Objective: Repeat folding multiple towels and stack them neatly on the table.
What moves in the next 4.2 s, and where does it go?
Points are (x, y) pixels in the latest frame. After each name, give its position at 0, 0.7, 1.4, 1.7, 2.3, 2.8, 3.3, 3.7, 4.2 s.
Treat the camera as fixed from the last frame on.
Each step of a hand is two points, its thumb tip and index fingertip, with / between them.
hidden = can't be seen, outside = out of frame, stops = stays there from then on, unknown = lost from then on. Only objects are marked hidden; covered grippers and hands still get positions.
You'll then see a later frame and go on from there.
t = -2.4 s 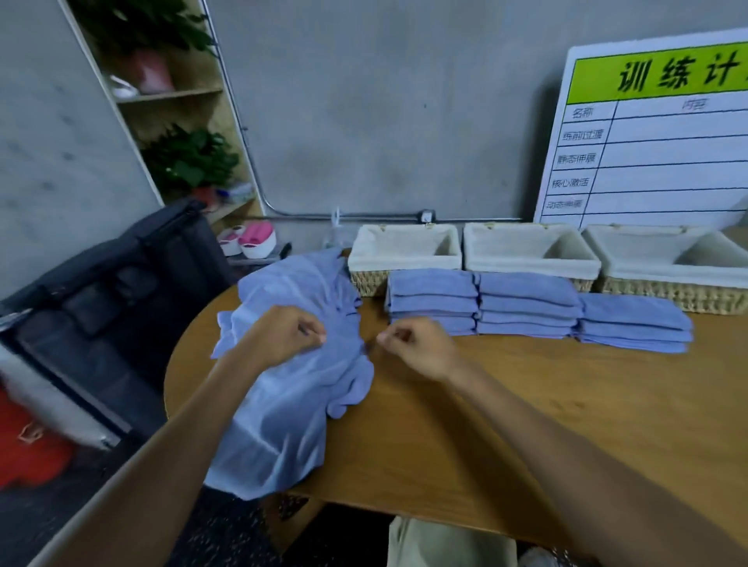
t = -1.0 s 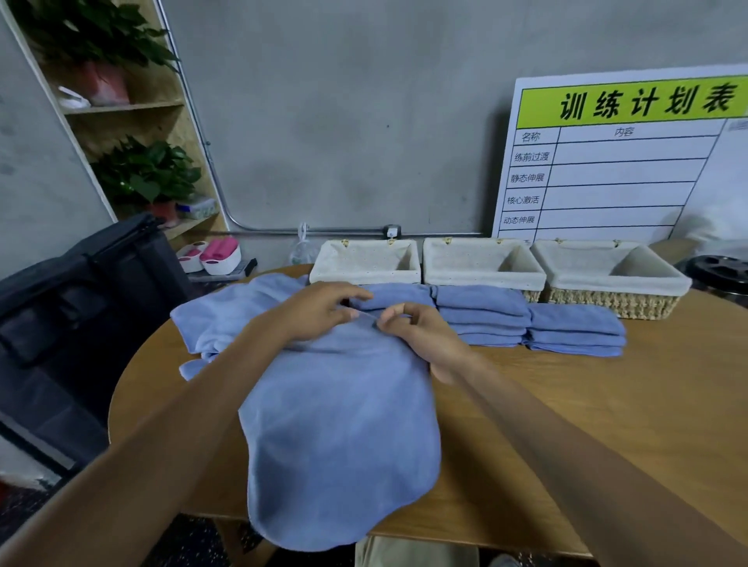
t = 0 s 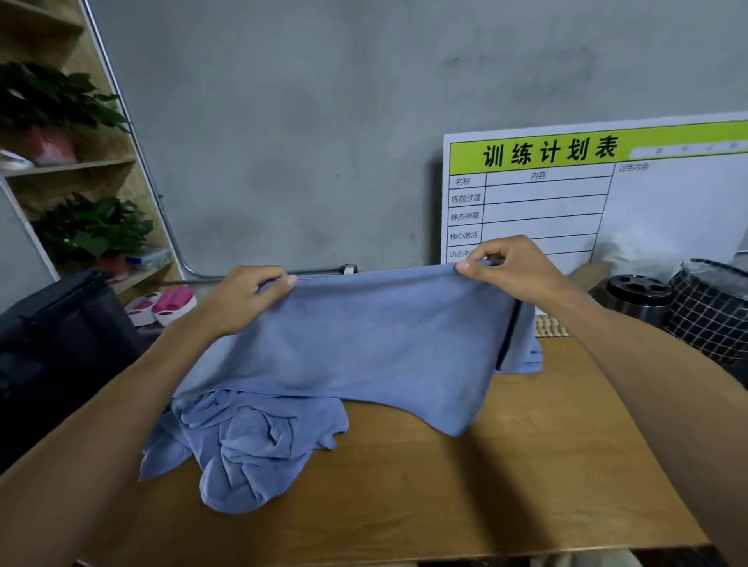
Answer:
blue towel: (374, 333) (453, 347) (461, 348) (446, 390) (444, 463) stops
left hand: (295, 279)/(270, 297) (341, 284)/(332, 290) (310, 265)/(249, 268) (327, 285)/(286, 290) (341, 365)/(329, 364) (360, 427)/(350, 402) (348, 424)/(335, 412) (391, 423)/(381, 395) (293, 390)/(284, 377)
right hand: (455, 263)/(466, 272) (551, 257)/(557, 265) (583, 207)/(616, 226) (539, 262)/(584, 274) (517, 361)/(535, 361) (482, 396)/(476, 385) (500, 398)/(489, 377) (501, 399)/(493, 381) (511, 399)/(502, 380)

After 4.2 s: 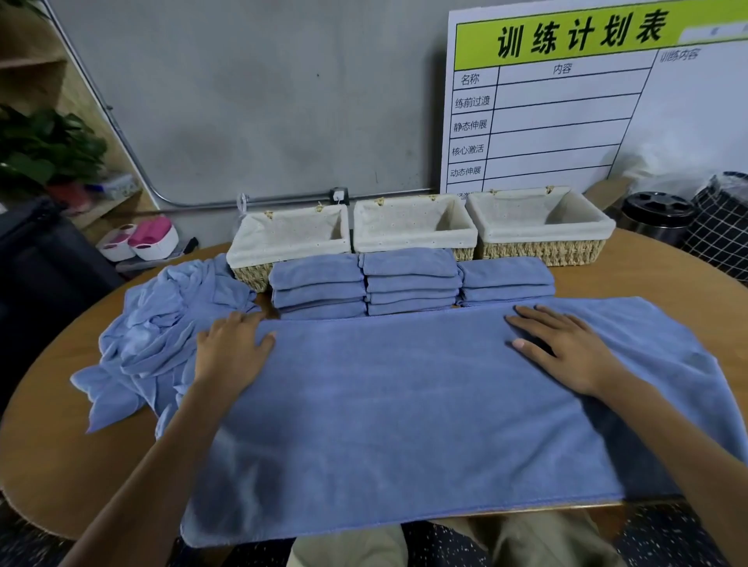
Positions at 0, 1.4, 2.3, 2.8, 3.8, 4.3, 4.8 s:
blue towel: (438, 409) (437, 411) (388, 407) (421, 394) (444, 396) (421, 394) (430, 388)
left hand: (270, 334)/(259, 319) (361, 325)/(361, 324) (461, 349)/(460, 331) (608, 368)/(602, 351) (659, 360)/(631, 331) (584, 355)/(578, 328) (676, 383)/(671, 352)
right hand: (519, 340)/(508, 317) (486, 317)/(481, 303) (563, 336)/(558, 328) (677, 352)/(679, 332) (653, 338)/(640, 331) (677, 351)/(686, 328) (702, 394)/(714, 366)

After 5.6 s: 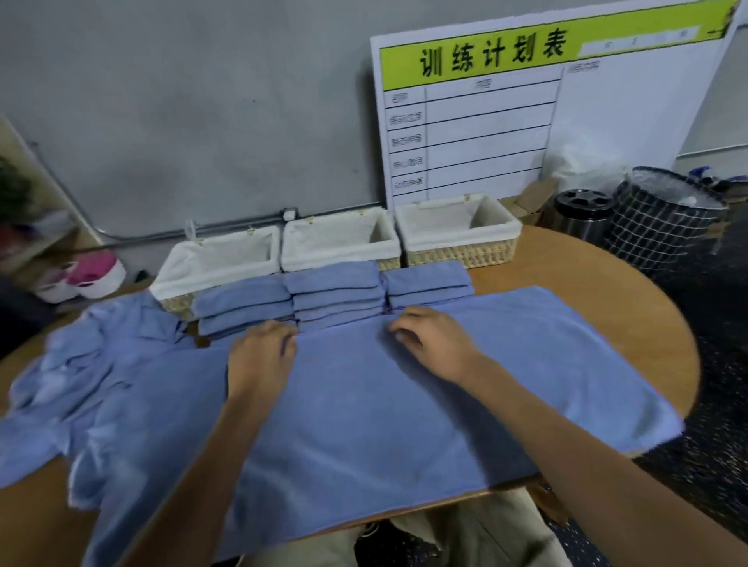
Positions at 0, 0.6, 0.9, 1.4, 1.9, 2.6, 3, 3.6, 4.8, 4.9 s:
blue towel: (368, 415) (370, 422) (363, 426) (366, 398) (361, 393) (355, 410) (353, 396) (346, 395) (351, 393) (353, 390)
left hand: (287, 340)/(289, 335) (280, 344)/(282, 345) (274, 364)/(278, 361) (265, 354)/(268, 351) (267, 387)/(270, 381) (256, 432)/(259, 426) (267, 435)/(268, 432) (245, 450)/(258, 440) (263, 446)/(261, 450) (302, 429)/(306, 425)
right hand: (402, 332)/(391, 330) (379, 323)/(377, 320) (388, 339)/(390, 339) (399, 325)/(392, 324) (418, 355)/(418, 355) (442, 403)/(437, 393) (443, 404)/(438, 393) (453, 400)/(444, 393) (462, 403)/(451, 400) (463, 402)/(453, 399)

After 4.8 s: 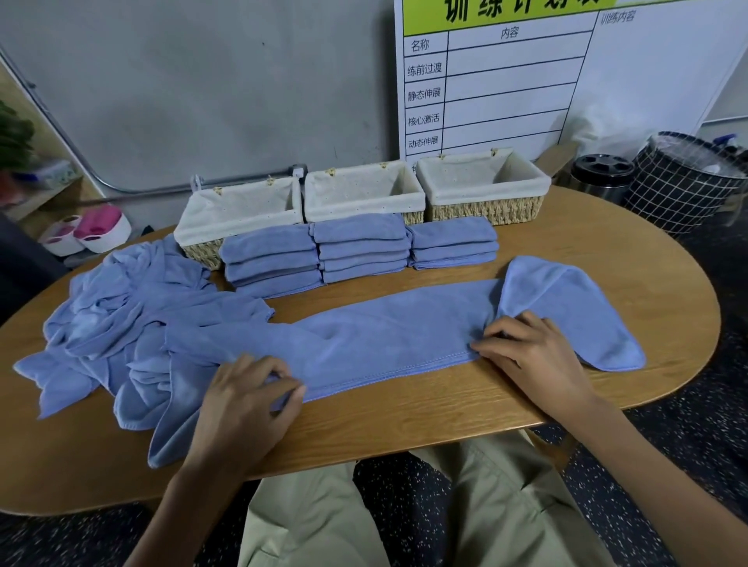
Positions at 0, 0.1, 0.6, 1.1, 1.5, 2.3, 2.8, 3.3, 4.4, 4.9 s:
blue towel: (380, 337) (381, 335) (389, 330) (387, 334) (413, 326) (396, 323) (418, 322) (413, 330) (398, 335) (379, 341)
left hand: (297, 382)/(294, 387) (335, 367)/(336, 366) (410, 350)/(402, 333) (563, 266)/(538, 283) (602, 275)/(601, 277) (571, 271)/(565, 278) (585, 264)/(584, 266) (580, 324)/(568, 315) (580, 351)/(573, 299) (509, 350)/(502, 302)
right hand: (487, 349)/(474, 347) (488, 348)/(476, 346) (531, 334)/(528, 331) (586, 307)/(584, 299) (627, 269)/(615, 269) (635, 285)/(630, 275) (653, 283)/(647, 278) (653, 293)/(652, 293) (657, 299)/(648, 306) (655, 302)/(647, 302)

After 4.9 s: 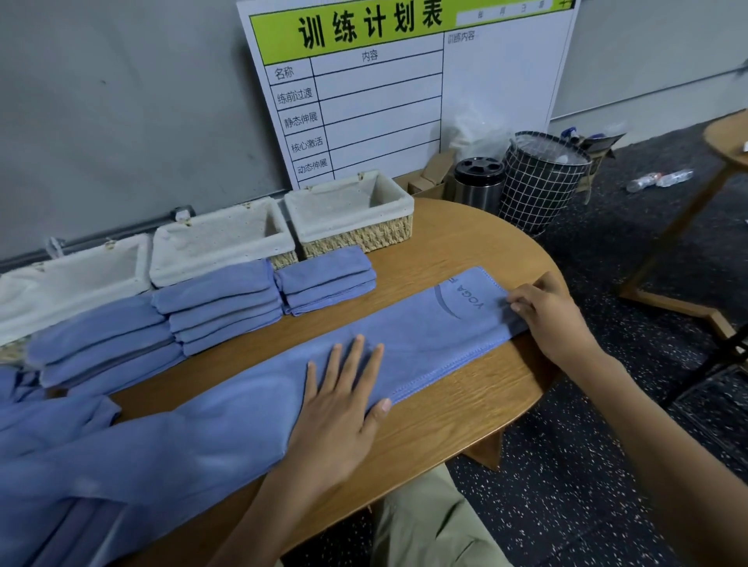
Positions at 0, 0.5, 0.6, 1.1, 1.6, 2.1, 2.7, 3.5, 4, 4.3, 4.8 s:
blue towel: (251, 415) (247, 419) (248, 418) (260, 414) (327, 363) (341, 354) (328, 360) (308, 368) stops
left hand: (385, 395)/(375, 341) (388, 402)/(392, 358) (389, 384)/(388, 342) (332, 420)/(314, 366) (351, 384)/(332, 340) (105, 427)/(99, 393) (110, 437)/(123, 396) (118, 420)/(122, 404) (94, 405)/(108, 390) (87, 411)/(94, 393) (87, 418)/(95, 405)
right hand: (519, 305)/(514, 305) (523, 307)/(516, 305) (521, 306)/(518, 309) (424, 333)/(424, 298) (368, 339)/(367, 310) (388, 329)/(383, 300) (203, 424)/(221, 398) (180, 375)/(195, 397) (167, 391)/(195, 408) (164, 388)/(196, 406) (165, 444)/(148, 413)

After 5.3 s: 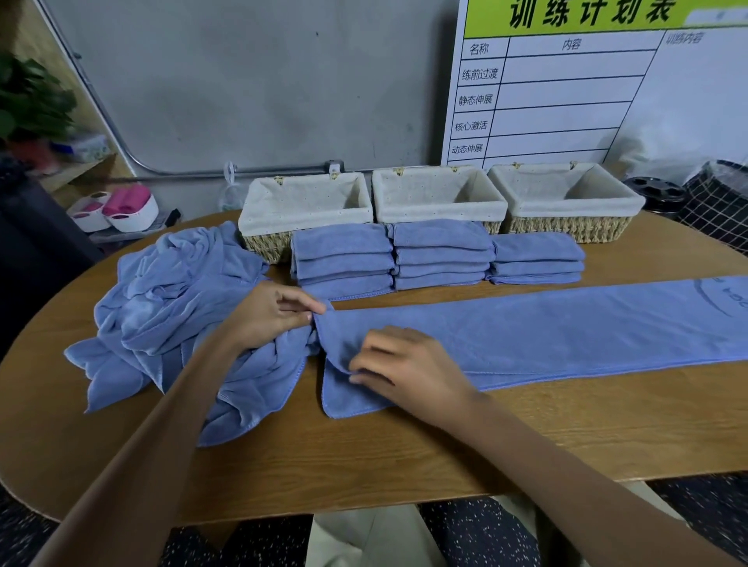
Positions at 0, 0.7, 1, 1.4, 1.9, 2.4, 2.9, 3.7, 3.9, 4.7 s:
blue towel: (543, 336) (547, 334) (547, 335) (549, 335) (590, 330) (646, 319) (668, 331) (661, 327) (647, 329) (651, 350)
left hand: (311, 319)/(321, 311) (326, 322)/(331, 312) (325, 323)/(333, 313) (320, 302)/(336, 303) (402, 255)/(413, 238) (648, 208)/(668, 191) outside (659, 308)/(661, 289) (647, 327)/(640, 290) (502, 309)/(500, 319)
right hand: (352, 369)/(360, 367) (321, 413)/(339, 393) (322, 404)/(333, 397) (333, 370)/(344, 370) (466, 302)/(485, 316) (723, 274)/(738, 288) outside (740, 317)/(735, 305) (700, 322)/(699, 302) (511, 406)/(545, 397)

